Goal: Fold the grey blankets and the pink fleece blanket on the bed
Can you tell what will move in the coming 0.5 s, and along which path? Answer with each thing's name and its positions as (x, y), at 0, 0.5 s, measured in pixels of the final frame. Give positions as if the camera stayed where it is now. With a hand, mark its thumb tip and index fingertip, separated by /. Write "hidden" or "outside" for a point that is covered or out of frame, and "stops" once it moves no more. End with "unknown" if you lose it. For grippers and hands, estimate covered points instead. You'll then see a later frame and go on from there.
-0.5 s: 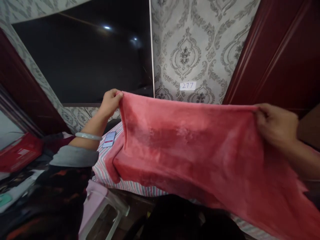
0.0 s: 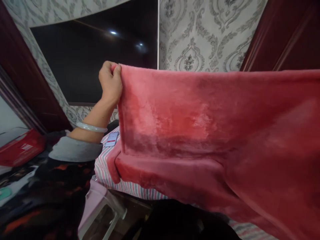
pink fleece blanket: (220, 140) (184, 143)
left hand: (117, 67)/(118, 70) (127, 98)/(127, 100)

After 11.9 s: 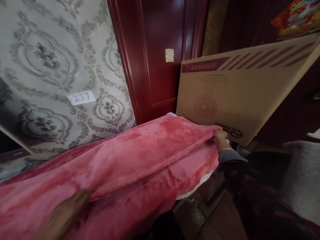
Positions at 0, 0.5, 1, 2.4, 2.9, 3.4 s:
pink fleece blanket: hidden (114, 170) (125, 166) (140, 159) (134, 160) (133, 152)

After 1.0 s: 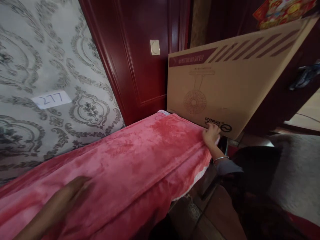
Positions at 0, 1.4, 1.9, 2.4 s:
pink fleece blanket: (110, 177) (131, 163) (124, 166) (120, 159)
left hand: (85, 189)/(90, 180) (89, 152)/(89, 153) unknown
right hand: (205, 130)/(206, 124) (163, 118)/(162, 119) (188, 121)/(186, 117) (210, 130)/(211, 133)

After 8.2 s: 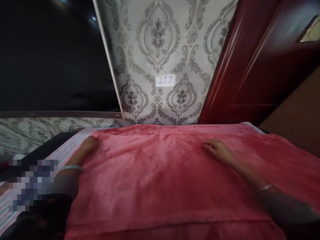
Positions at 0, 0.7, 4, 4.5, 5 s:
pink fleece blanket: (190, 177) (176, 170) (207, 189) (201, 194) (167, 174)
right hand: (204, 145)/(200, 144) (193, 129)/(190, 130) (188, 216)/(177, 203) (188, 215)/(174, 198) (178, 212)/(171, 194)

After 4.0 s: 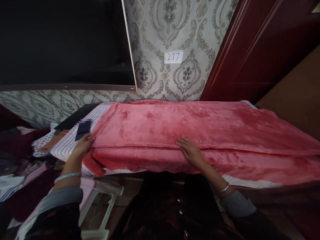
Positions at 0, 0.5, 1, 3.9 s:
pink fleece blanket: (195, 133) (191, 135) (169, 126) hidden

